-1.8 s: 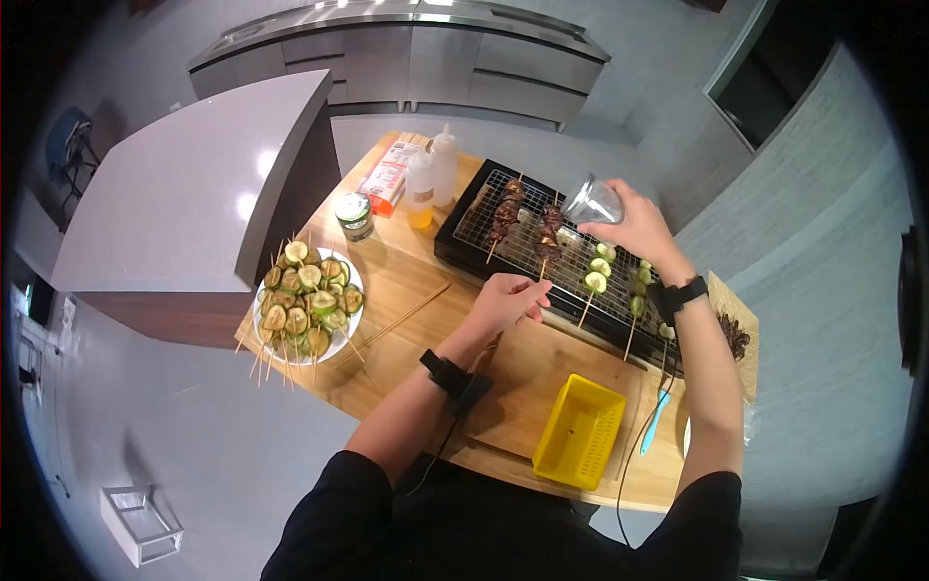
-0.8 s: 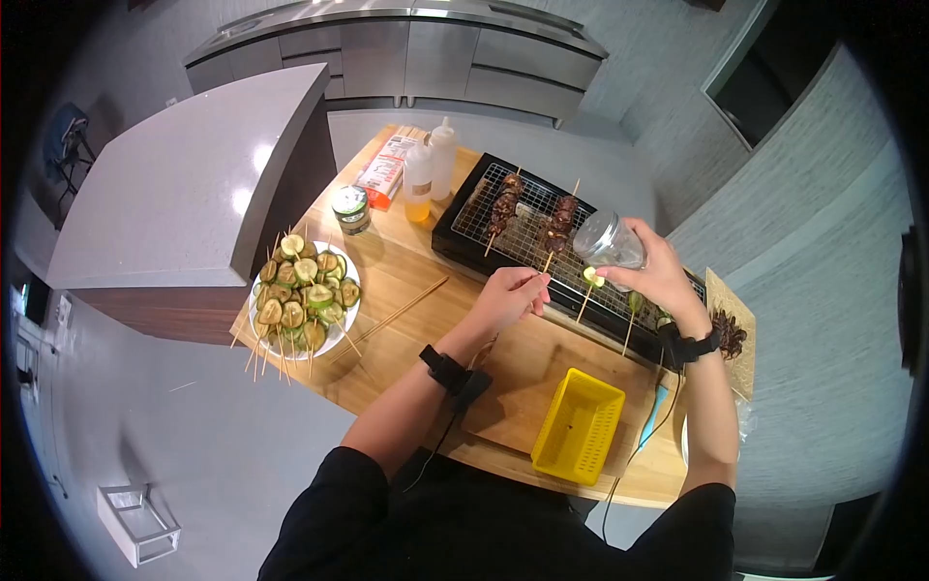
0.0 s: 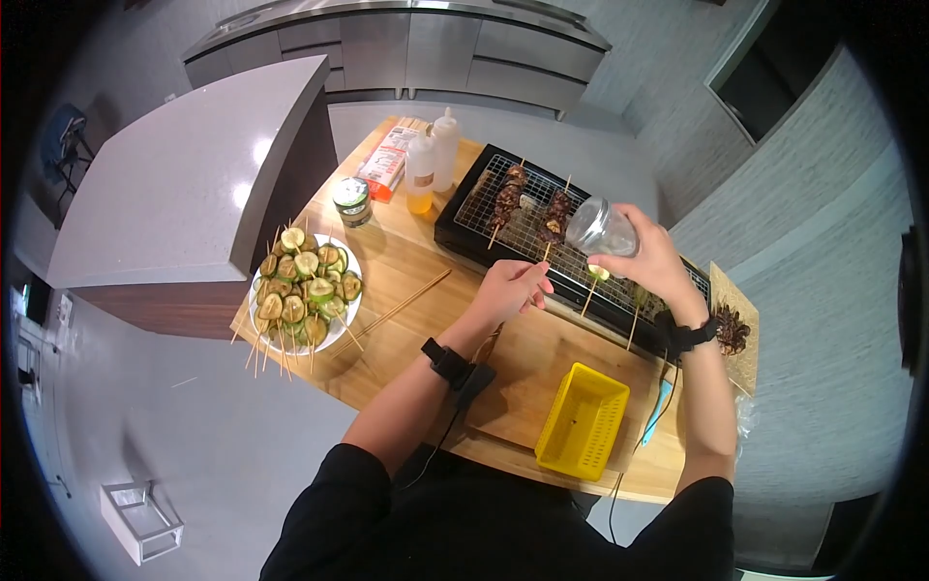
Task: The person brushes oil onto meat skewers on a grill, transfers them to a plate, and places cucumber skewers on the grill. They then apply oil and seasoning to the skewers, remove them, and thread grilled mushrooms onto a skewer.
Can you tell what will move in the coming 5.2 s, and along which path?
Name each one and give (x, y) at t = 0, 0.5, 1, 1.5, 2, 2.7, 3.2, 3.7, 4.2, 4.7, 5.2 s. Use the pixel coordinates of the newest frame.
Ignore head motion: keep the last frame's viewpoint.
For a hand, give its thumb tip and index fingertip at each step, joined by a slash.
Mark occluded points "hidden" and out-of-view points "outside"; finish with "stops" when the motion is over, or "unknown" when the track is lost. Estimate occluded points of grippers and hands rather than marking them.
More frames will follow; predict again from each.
clear seasoning shaker jar: (602, 229) (607, 205) (606, 213) (652, 253) (650, 275) (651, 236) (654, 260) (662, 268) (650, 276) (658, 248) (660, 256)
cucumber slice skewer: (599, 267) (599, 267) (599, 267) (599, 267) (599, 267) (613, 250) (613, 245) (624, 254) (618, 250) stops
left hand: (546, 263)/(545, 290) (546, 264)/(544, 295) (550, 266)/(545, 296) (572, 313)/(560, 333) (603, 312)/(594, 326) (603, 309)/(590, 328) (597, 306)/(589, 325) (595, 304)/(590, 327) (593, 301)/(591, 323) (597, 305)/(591, 325) (599, 309)/(590, 327)
right hand: (593, 265)/(610, 216) (597, 229)/(620, 189) (598, 234)/(616, 196) (642, 281)/(655, 238) (642, 301)/(660, 252) (643, 257)/(661, 221) (644, 286)/(662, 243) (652, 296)/(672, 249) (643, 303)/(661, 257) (648, 270)/(669, 231) (648, 285)/(667, 243)

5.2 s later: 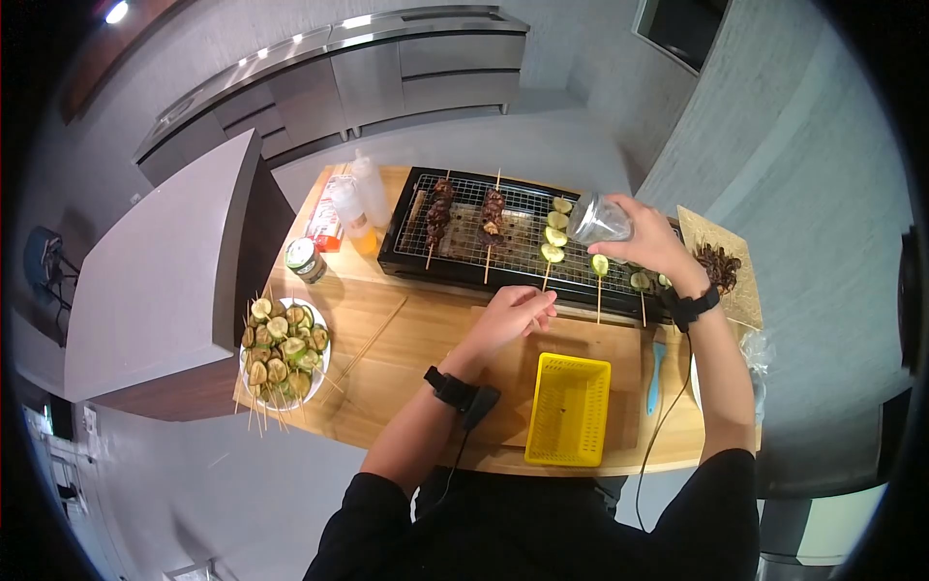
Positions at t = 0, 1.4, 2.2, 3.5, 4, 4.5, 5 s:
clear seasoning shaker jar: (599, 221) (668, 231) (646, 239) (652, 239) (656, 240) (651, 246) (643, 248)
cucumber slice skewer: (599, 260) (599, 260) (600, 256) (612, 241) (611, 238) (611, 243) (607, 263)
left hand: (553, 293)/(551, 314) (602, 330)/(594, 338) (611, 303)/(602, 326) (611, 294)/(600, 321) (609, 294)/(602, 321) (609, 299)/(603, 329) (609, 307)/(601, 333)
right hand: (594, 255)/(605, 205) (659, 256)/(681, 209) (640, 265)/(656, 219) (648, 261)/(662, 214) (651, 261)/(666, 214) (647, 269)/(659, 221) (639, 274)/(650, 222)

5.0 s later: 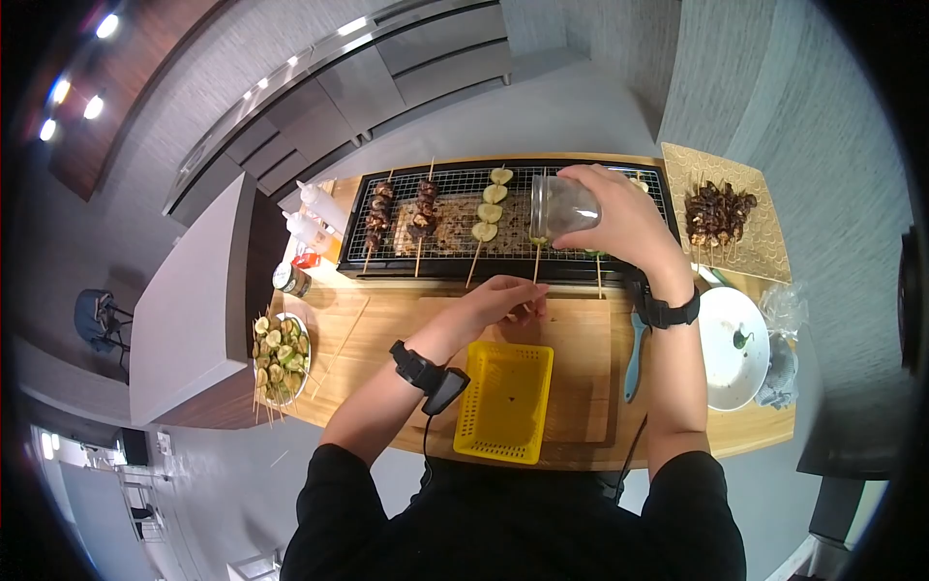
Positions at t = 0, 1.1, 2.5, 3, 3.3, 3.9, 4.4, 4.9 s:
clear seasoning shaker jar: (565, 208) (614, 188) (638, 208) (639, 210) (639, 205) (620, 181) (611, 173) (639, 216)
cucumber slice skewer: (539, 232) (540, 212) stops
cucumber slice skewer: (595, 250) (595, 250) (593, 207) (592, 207) (596, 211) (586, 215) (582, 216) (580, 208)
left hand: (544, 283)/(541, 312) (575, 295)/(587, 300) (604, 274)/(606, 269) (601, 280)/(605, 278) (600, 283)/(606, 282) stops
right hand: (565, 240)/(570, 173) (607, 220)/(628, 160) (628, 241)/(652, 181) (629, 242)/(651, 178) (629, 240)/(652, 177) (612, 214)/(632, 159) (611, 204)/(619, 149) (638, 252)/(640, 184)

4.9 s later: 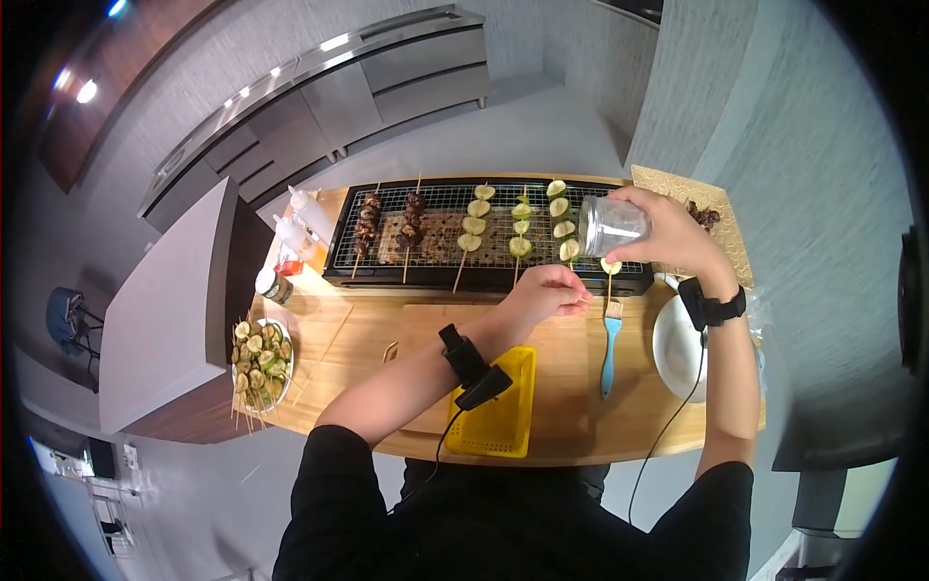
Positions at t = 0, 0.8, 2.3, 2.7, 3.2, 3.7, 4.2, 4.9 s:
clear seasoning shaker jar: (614, 227) (583, 182) (649, 201) (643, 198) (664, 233) (674, 231) (663, 243) (637, 203)
cucumber slice skewer: (611, 261) (611, 261) (611, 261) (640, 239) (633, 235) (633, 230) (622, 231) (616, 230)
left hand: (577, 293)/(581, 291) (579, 294)/(583, 289) (626, 287)/(635, 287) (628, 291)/(635, 285) (627, 290)/(635, 285) (628, 291)/(632, 289) (629, 289)/(635, 286) (627, 304)/(632, 304)
right hand: (613, 257)/(615, 199) (583, 212)/(593, 164) (647, 227)/(656, 183) (640, 219)/(650, 177) (662, 265)/(663, 218) (671, 262)/(676, 213) (664, 271)/(664, 219) (636, 223)/(643, 179)

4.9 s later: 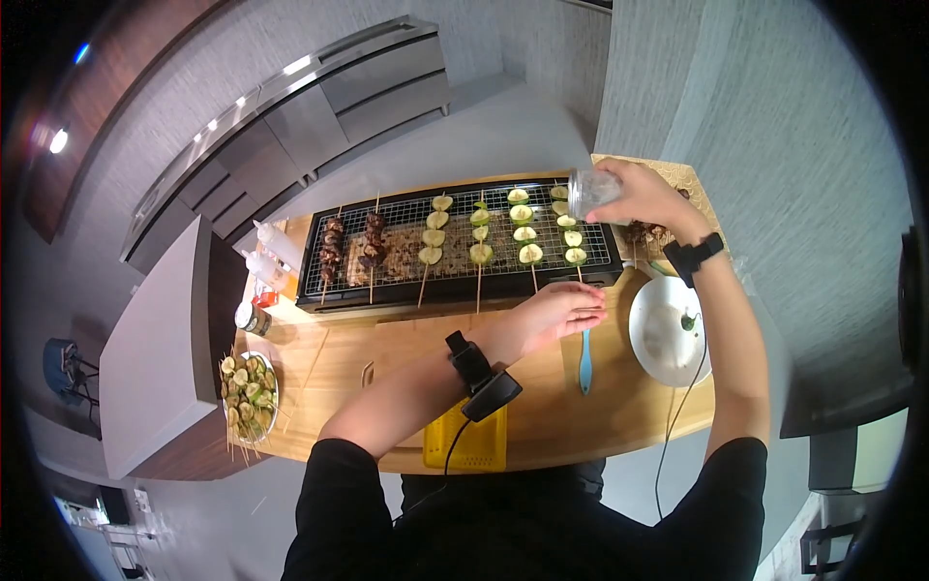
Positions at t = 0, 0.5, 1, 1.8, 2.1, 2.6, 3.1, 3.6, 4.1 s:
clear seasoning shaker jar: (594, 193) (588, 173) (607, 219) (465, 271) (307, 334) (267, 329) (270, 316) stops
left hand: (594, 298)/(600, 297) (594, 308)/(600, 307) (582, 312)/(591, 312) (360, 350)/(357, 331) (323, 368)/(276, 315) (287, 325)/(250, 320) (288, 308)/(254, 312) (282, 315)/(244, 324) (315, 301)/(326, 326)
right hand: (594, 214)/(598, 167) (588, 202)/(595, 157) (606, 247)/(609, 196) (467, 319)/(459, 233) (315, 374)/(296, 308) (304, 369)/(287, 300) (338, 380)/(315, 324) (430, 356)/(411, 314) (574, 327)/(575, 308)

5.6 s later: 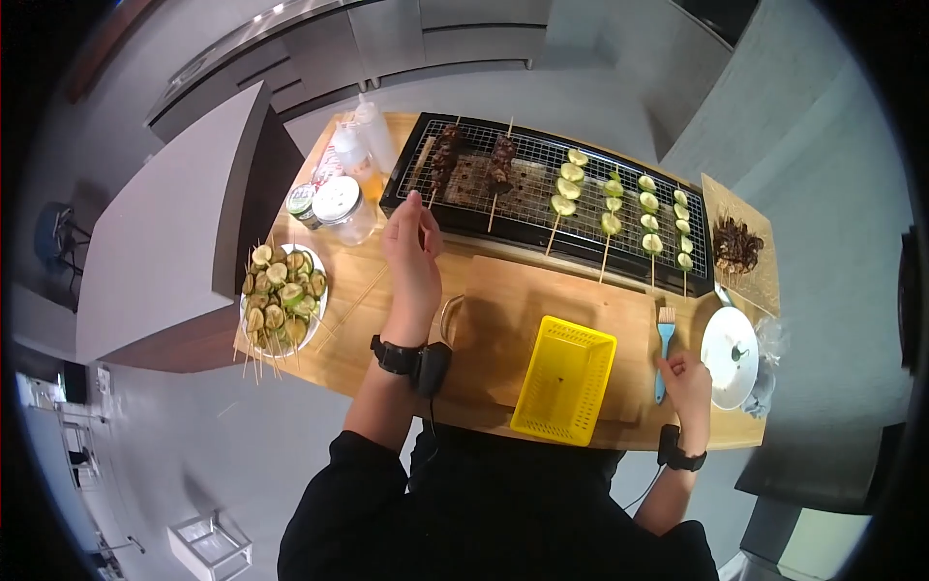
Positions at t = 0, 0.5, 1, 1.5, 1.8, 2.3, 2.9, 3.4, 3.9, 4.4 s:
light blue basting brush: (663, 352) (686, 350) (508, 161) (440, 153) (436, 150) (439, 137) (448, 116) (448, 120) (440, 137) (434, 144)
left hand: (412, 195)/(423, 227) (387, 185)/(398, 214) (416, 192)/(417, 229) (431, 195)/(434, 224) stops
right hand: (661, 361)/(671, 369) (713, 363)/(710, 363) (574, 158)/(564, 159) (474, 148)/(468, 145) (465, 148)/(464, 148) (468, 132)/(466, 133) (474, 110)/(475, 113) (471, 107)/(474, 111) (467, 126)/(466, 130) (464, 140)/(464, 141)

